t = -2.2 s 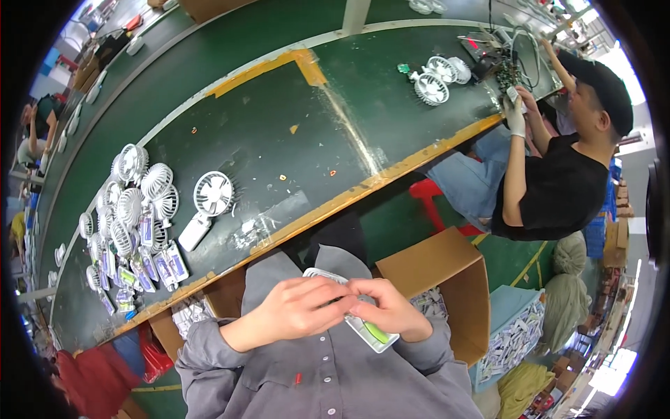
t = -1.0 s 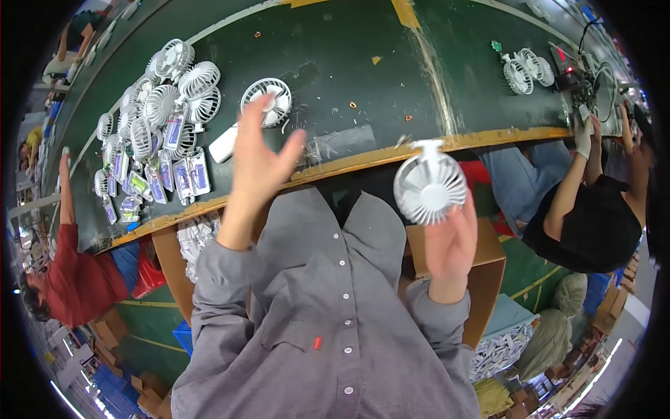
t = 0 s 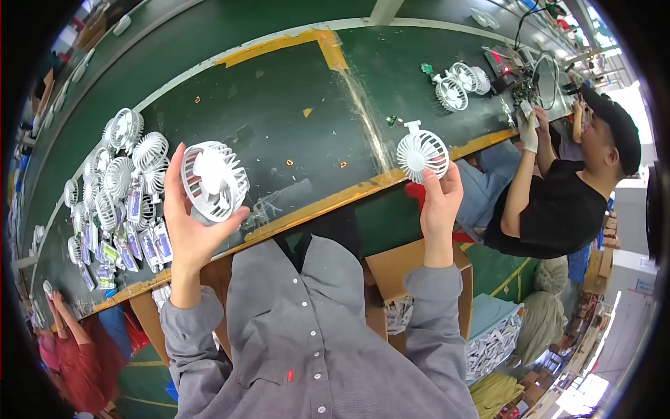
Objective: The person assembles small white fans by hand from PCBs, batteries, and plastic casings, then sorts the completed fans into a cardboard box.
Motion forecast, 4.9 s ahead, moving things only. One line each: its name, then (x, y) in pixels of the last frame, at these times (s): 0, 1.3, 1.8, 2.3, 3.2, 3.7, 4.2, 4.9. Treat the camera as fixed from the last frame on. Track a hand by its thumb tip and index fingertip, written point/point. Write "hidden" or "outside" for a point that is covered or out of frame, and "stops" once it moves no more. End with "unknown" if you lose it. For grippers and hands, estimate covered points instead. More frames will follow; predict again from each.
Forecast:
white fan head with circuit board: (422, 155) (435, 126) (432, 120) (432, 120) (432, 120) (432, 120) hidden hidden
white fan head with circuit board: (215, 180) (217, 204) (343, 220) (306, 218) (348, 277) (297, 285) (214, 248) (369, 214)
white handle casing with purple battery: hidden (277, 226) (321, 257) (360, 281) (383, 317) (380, 337) hidden hidden
left hand: (242, 207)/(185, 144) (185, 228)/(237, 155) (358, 262)/(320, 172) (332, 271)/(300, 183) (343, 300)/(352, 266) (366, 318)/(365, 313) (313, 269)/(309, 264) (165, 135)/(132, 108)
right hand: (426, 169)/(433, 156) (435, 131)/(442, 124) (324, 272)/(320, 221) (351, 284)/(345, 268) (379, 297)/(369, 317) (380, 311)/(374, 331) (420, 327)/(422, 329) (384, 225)/(376, 189)

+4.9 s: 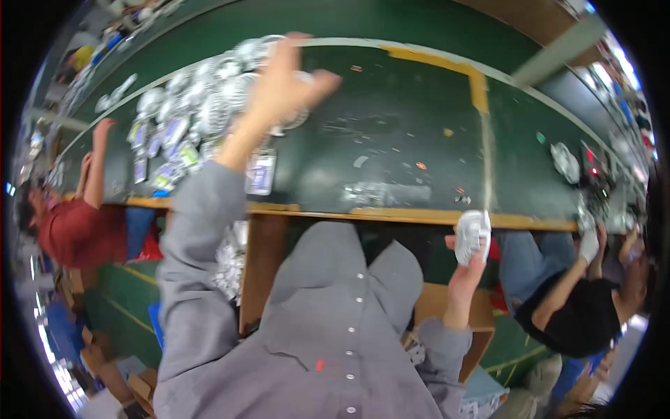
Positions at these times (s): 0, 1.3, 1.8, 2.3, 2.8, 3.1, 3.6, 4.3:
white fan head with circuit board: (472, 237) (561, 180) stops
white fan head with circuit board: hidden (484, 176) (526, 183) (534, 176) (544, 160) stops
white fan head with circuit board: hidden (259, 59) (267, 55) (356, 22) (518, 121) (523, 159) (519, 172) (530, 168)
white fan head with circuit board: (288, 90) (288, 90) (288, 90) (288, 90) (288, 90) (288, 90) (288, 90) (374, 123)
left hand: (325, 82)/(302, 39) (453, 186)/(446, 132) (261, 76)/(252, 65) (344, 31)/(340, 26) (477, 134)/(472, 123) (487, 186)/(487, 172) (397, 165)/(408, 130) (368, 103)/(364, 82)
right hand: (477, 251)/(472, 220) (481, 203)/(468, 212) (529, 209)/(515, 191) (537, 184)/(525, 193) (484, 190)/(515, 173) (488, 202)/(498, 190) (521, 179)/(515, 184) (462, 196)/(469, 187)

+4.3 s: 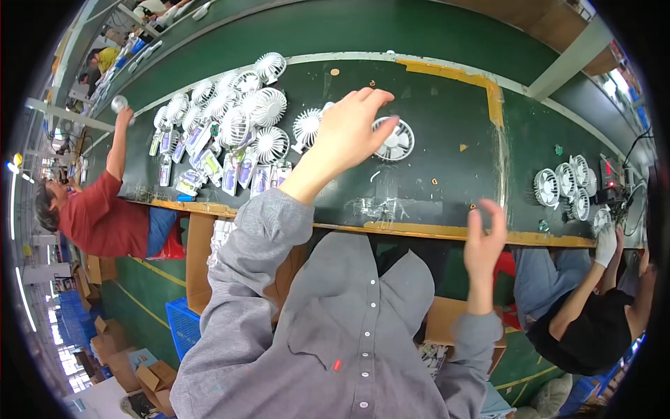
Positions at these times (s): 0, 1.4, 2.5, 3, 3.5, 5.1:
white fan head with circuit board: (393, 139) hidden (399, 276) (387, 301) (394, 308) (559, 189)
white handle casing with purple battery: hidden hidden (423, 346) (440, 348) (429, 387) hidden
white fan head with circuit board: (270, 68) (270, 68) (270, 68) (270, 68) (270, 68) (414, 72)
left hand: (388, 119)/(384, 97) (472, 250)/(452, 256) (404, 324)/(406, 318) (410, 354)/(423, 355) (407, 245)/(421, 238) (429, 57)/(418, 62)
right hand: (480, 214)/(487, 205) (442, 266)/(483, 250) (428, 318)/(424, 332) (420, 361)/(416, 365) (439, 366)/(450, 363) (494, 208)/(497, 193)

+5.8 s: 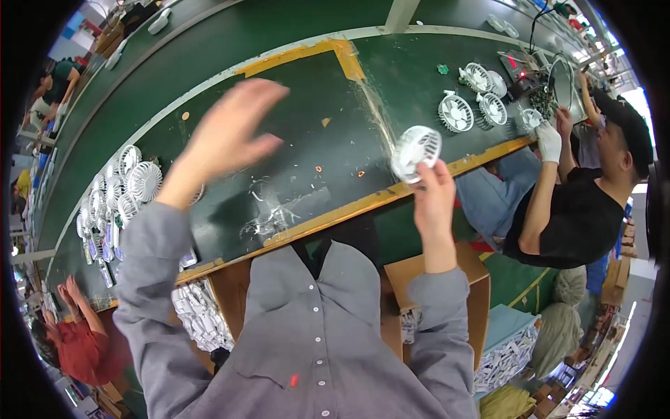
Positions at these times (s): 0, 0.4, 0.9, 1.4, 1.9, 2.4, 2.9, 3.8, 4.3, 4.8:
white fan head with circuit board: (417, 153) (482, 129) stops
white fan head with circuit board: hidden (127, 160) (125, 144) (113, 99) (370, 143) (363, 212) (460, 135) (462, 124) stops
white fan with open battery handle: (195, 193) (195, 193) (195, 193) (195, 193) (195, 193) (195, 193) (195, 193) (195, 193) (222, 191) (341, 230)
left hand: (264, 138)/(273, 90) (143, 162)/(131, 158) (128, 133)/(124, 137) (103, 111)/(107, 99) (320, 142)/(334, 131) (329, 205)/(346, 197) (144, 169)/(128, 168) (145, 182)/(128, 171) (239, 222)/(236, 217) (316, 227)/(320, 211)
right hand: (423, 161)/(422, 152) (489, 140)/(485, 142) (492, 140)/(488, 139) (482, 137)/(486, 138) (421, 208)/(429, 162) (405, 243)/(404, 198) (453, 149)/(461, 141) (321, 256)/(322, 237) (326, 266)/(326, 249) (353, 255)/(355, 238)

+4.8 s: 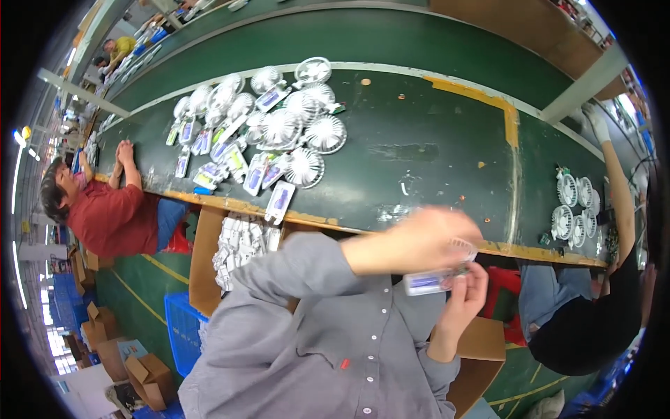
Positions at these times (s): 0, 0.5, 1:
white fan with open battery handle: (457, 251) (444, 284) (442, 286)
white fan head with circuit board: (319, 98) (317, 100) (348, 100)
left hand: (459, 238)/(466, 227) (329, 102)/(335, 98) (363, 89)/(368, 86)
right hand: (462, 275)/(467, 263) (445, 314)/(444, 298) (453, 312)/(451, 297)

